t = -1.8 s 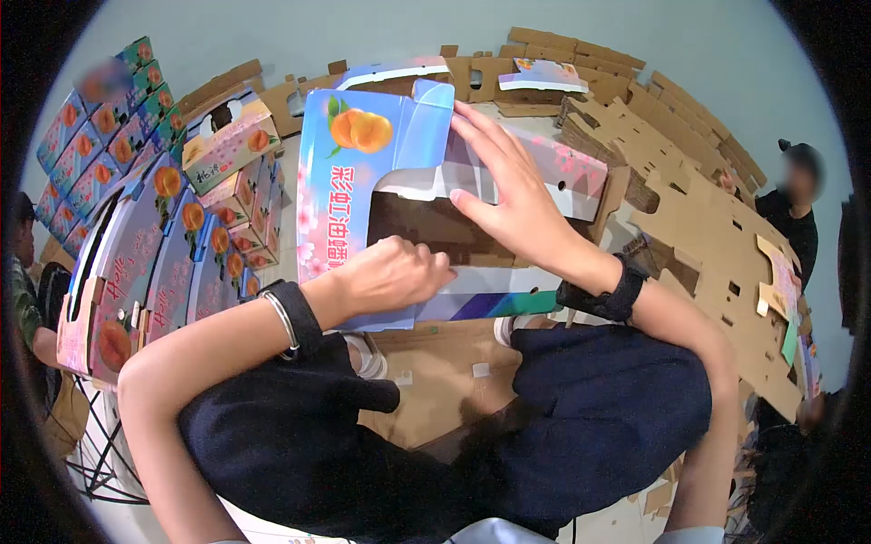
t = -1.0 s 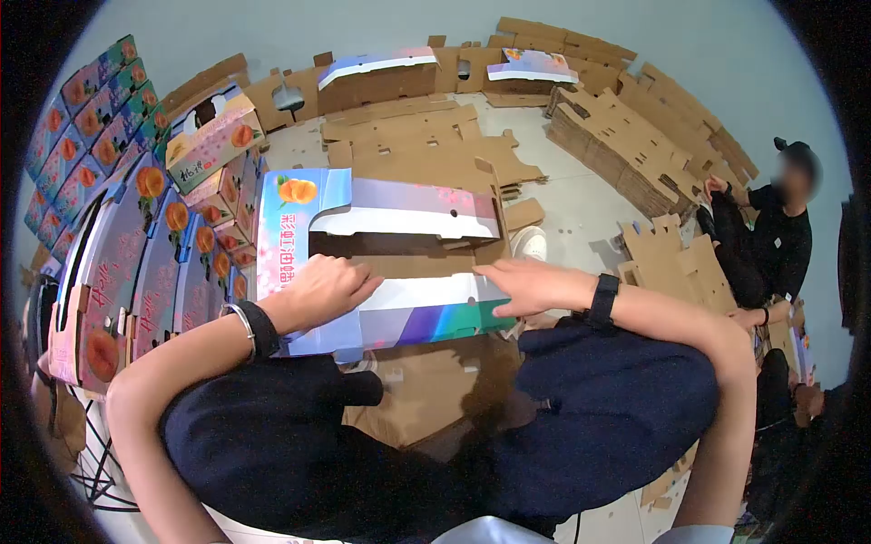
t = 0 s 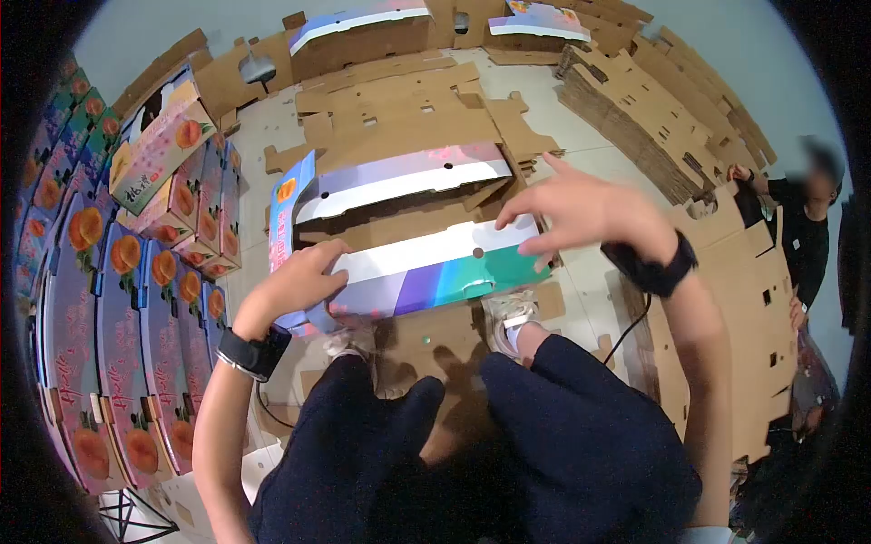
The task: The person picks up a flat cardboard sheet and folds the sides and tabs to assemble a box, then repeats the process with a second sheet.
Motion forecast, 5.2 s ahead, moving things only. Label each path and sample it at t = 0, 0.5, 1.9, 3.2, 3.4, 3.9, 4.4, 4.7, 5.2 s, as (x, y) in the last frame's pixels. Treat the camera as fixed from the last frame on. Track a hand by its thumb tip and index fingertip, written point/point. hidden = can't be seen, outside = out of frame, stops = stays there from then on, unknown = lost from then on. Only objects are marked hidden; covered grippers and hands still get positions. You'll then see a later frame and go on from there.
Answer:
blue printed peach carton: (401, 238) (397, 245) (397, 223) (406, 146) (403, 160) stops
left hand: (344, 275)/(347, 252) (303, 294)/(305, 274) (137, 366)/(129, 313) (323, 279)/(322, 267) (314, 255)/(310, 239) (308, 226)/(314, 230) (323, 267)/(312, 281) (321, 267)/(311, 269) (281, 310)/(292, 311)
right hand: (523, 247)/(518, 232) (527, 207)/(519, 186) (702, 240)/(689, 209) (549, 253)/(539, 251) (532, 243)/(527, 241) (519, 264)/(517, 260) (519, 268)/(517, 269) (482, 218)/(480, 214) (303, 504)/(349, 478)

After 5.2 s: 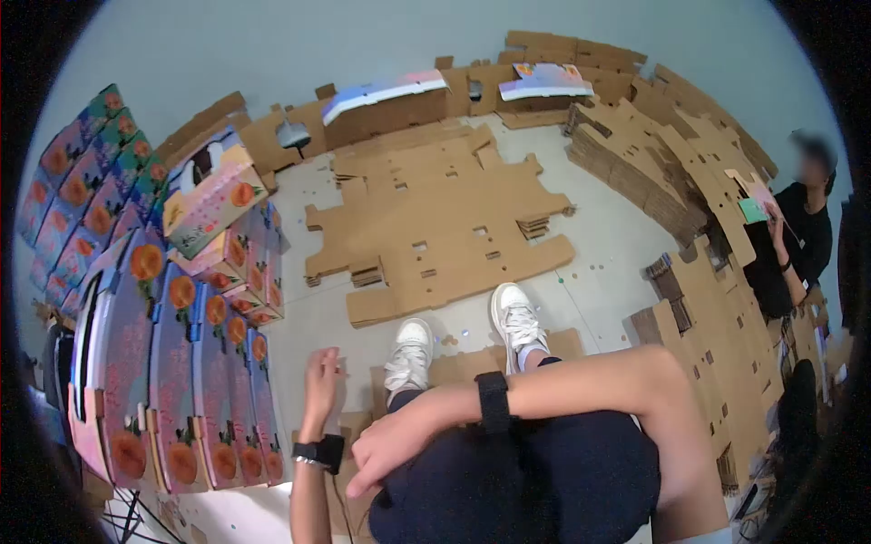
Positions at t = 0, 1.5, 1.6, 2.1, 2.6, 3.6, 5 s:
pink and blue peach carton: (112, 347) (436, 283) (444, 317) (431, 335) (450, 291) (495, 344) (484, 380)
left hand: (330, 352)/(338, 354) (447, 349)/(397, 321) (451, 377)/(405, 352) (427, 384)/(387, 374) (447, 374)/(405, 359) (491, 369)/(465, 391) (473, 403)/(461, 404)
right hand: (351, 496)/(389, 481) (499, 408)/(472, 365) (527, 431)/(510, 388) (535, 430)/(535, 415) (512, 432)/(511, 408) (468, 428)/(494, 411) (467, 429)/(484, 432)

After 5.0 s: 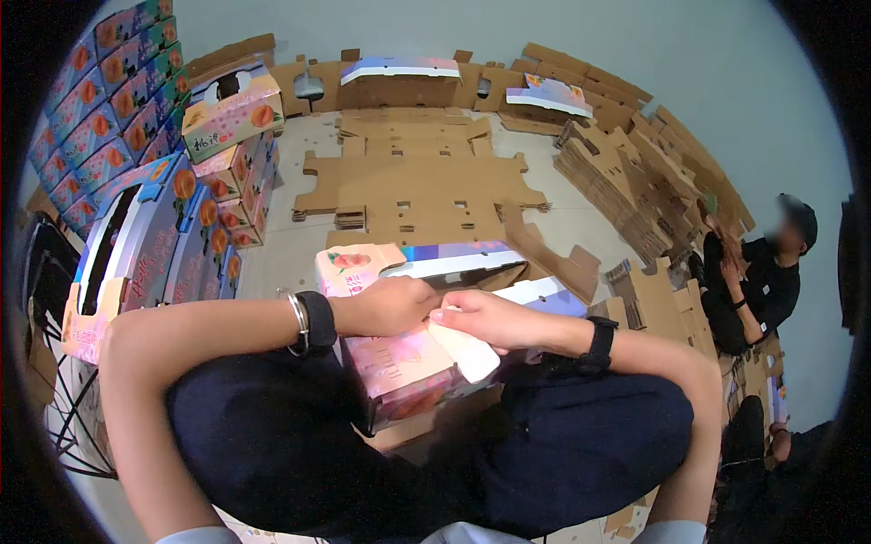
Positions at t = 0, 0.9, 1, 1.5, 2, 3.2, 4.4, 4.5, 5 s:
pink and blue peach carton: (442, 320) (419, 220) (423, 214) (384, 233) (379, 240) (384, 248) (388, 260) stops
left hand: (437, 307)/(424, 313) (437, 240)/(417, 257) (441, 232)/(427, 249) (418, 218)/(425, 222) (405, 223)/(412, 219) (415, 246)/(409, 249) (431, 301)/(414, 288) (426, 303)/(405, 287) (427, 308)/(400, 288)
right hand: (431, 317)/(443, 334) (433, 324)/(443, 304) (449, 300)/(456, 280) (465, 283)/(456, 243) (431, 348)/(402, 283) (437, 339)/(410, 281) (443, 351)/(429, 339) (450, 346)/(440, 337) (454, 354)/(462, 341)

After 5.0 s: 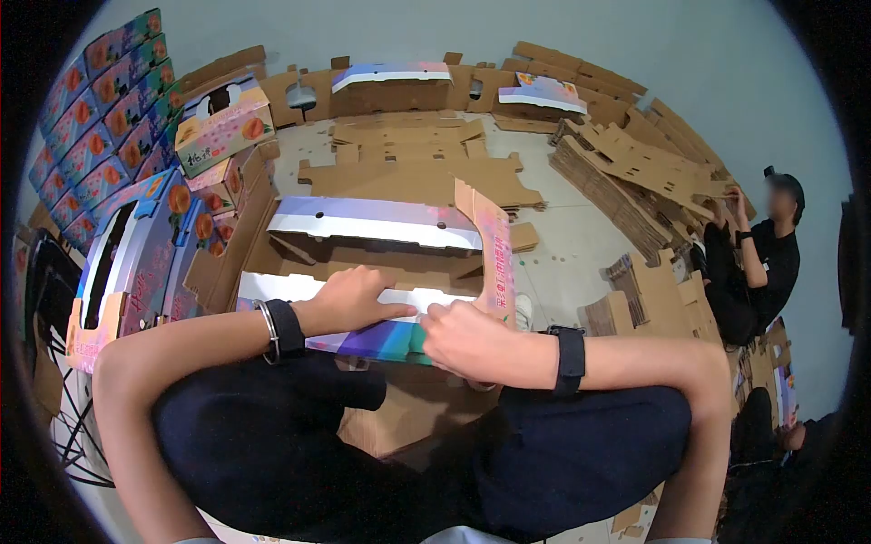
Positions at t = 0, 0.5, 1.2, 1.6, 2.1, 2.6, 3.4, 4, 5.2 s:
pink and blue peach carton: (374, 272) (380, 283) (437, 225) (465, 208) (481, 261) (437, 195) (431, 147) (420, 186) (419, 183)
left hand: (415, 313)/(389, 294) (418, 326)/(392, 305) (400, 217)/(373, 195) (264, 138)/(295, 106) (131, 175)/(132, 133) (230, 195)/(240, 187) (352, 235)/(354, 231) (322, 247)/(315, 248) (232, 222)/(236, 223)
right hand: (444, 358)/(452, 345) (457, 315)/(464, 292) (524, 240)/(529, 229) (643, 179)/(635, 143) (748, 212)/(747, 177) (635, 187)/(634, 176) (501, 224)/(503, 216) (472, 250)/(472, 247) (295, 326)/(317, 360)

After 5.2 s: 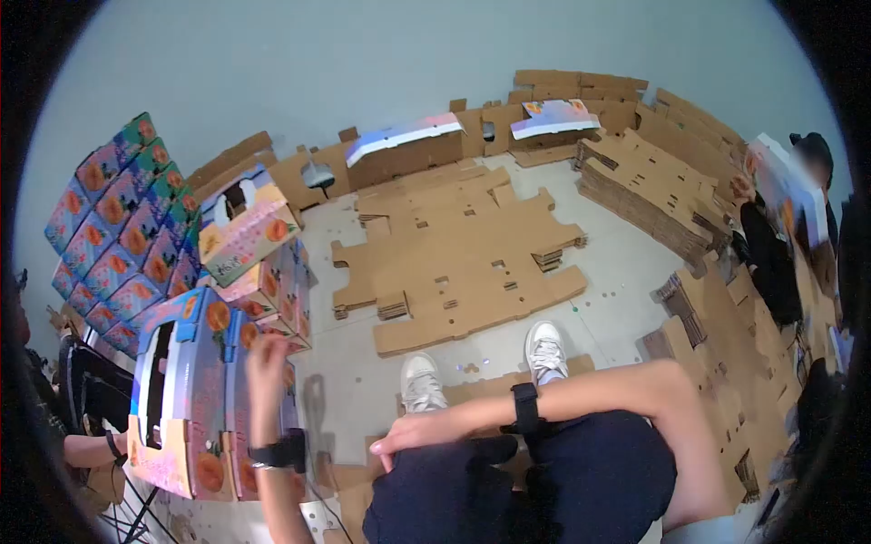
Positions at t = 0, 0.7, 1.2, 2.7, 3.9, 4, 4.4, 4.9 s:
orange and blue peach carton: (177, 388) (170, 355) (397, 239) (444, 383) (432, 376) (431, 372) stops
left hand: (280, 345)/(283, 344) (157, 368)/(157, 391) (410, 277)/(370, 285) (460, 437)/(433, 430) (437, 427)/(412, 423) (437, 426)/(412, 422) (443, 424)/(417, 420) (443, 424)/(420, 416)
right hand: (371, 454)/(396, 472) (443, 459)/(451, 441) (491, 519)/(483, 508) (526, 460)/(512, 457) (526, 456)/(508, 449) (528, 455)/(512, 446) (530, 452)/(519, 442) (533, 437)/(525, 426)

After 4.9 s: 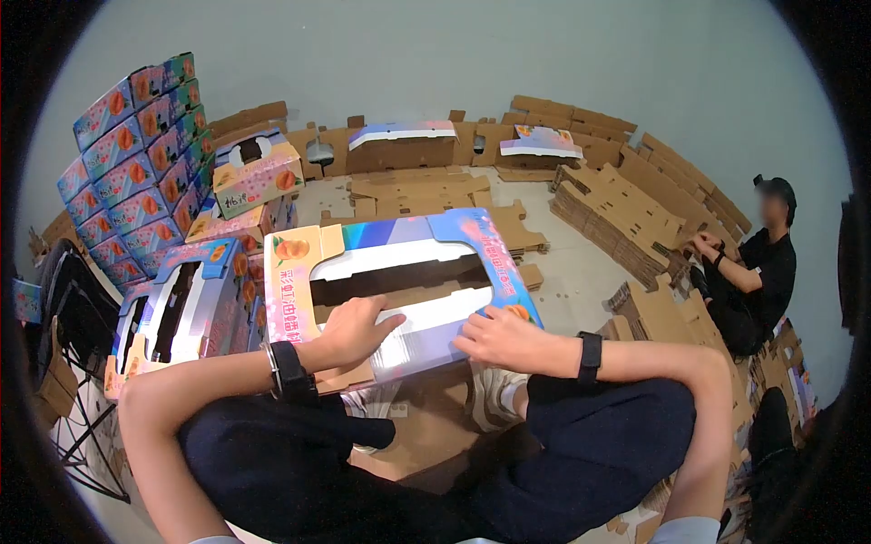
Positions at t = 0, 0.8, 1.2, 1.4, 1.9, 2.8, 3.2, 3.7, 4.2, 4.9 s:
orange and blue peach carton: (397, 296) (398, 302) (393, 302) (394, 300) (400, 302) (388, 309) (388, 301) (384, 311) (391, 303) (412, 292)
left hand: (402, 320)/(383, 319) (396, 323)/(379, 321) (392, 323)/(376, 320) (395, 325)/(375, 324) (396, 328)/(374, 325) (391, 329)/(371, 331) (391, 325)/(371, 325) (386, 329)/(367, 326) (384, 317)/(365, 316) (391, 319)/(372, 323)
right hand: (475, 354)/(469, 341) (462, 375)/(462, 356) (465, 356)/(473, 350) (465, 367)/(470, 354) (460, 387)/(471, 370) (475, 372)/(473, 361) (473, 363)/(467, 355) (474, 369)/(474, 350) (470, 367)/(452, 347) (467, 360)/(435, 297)

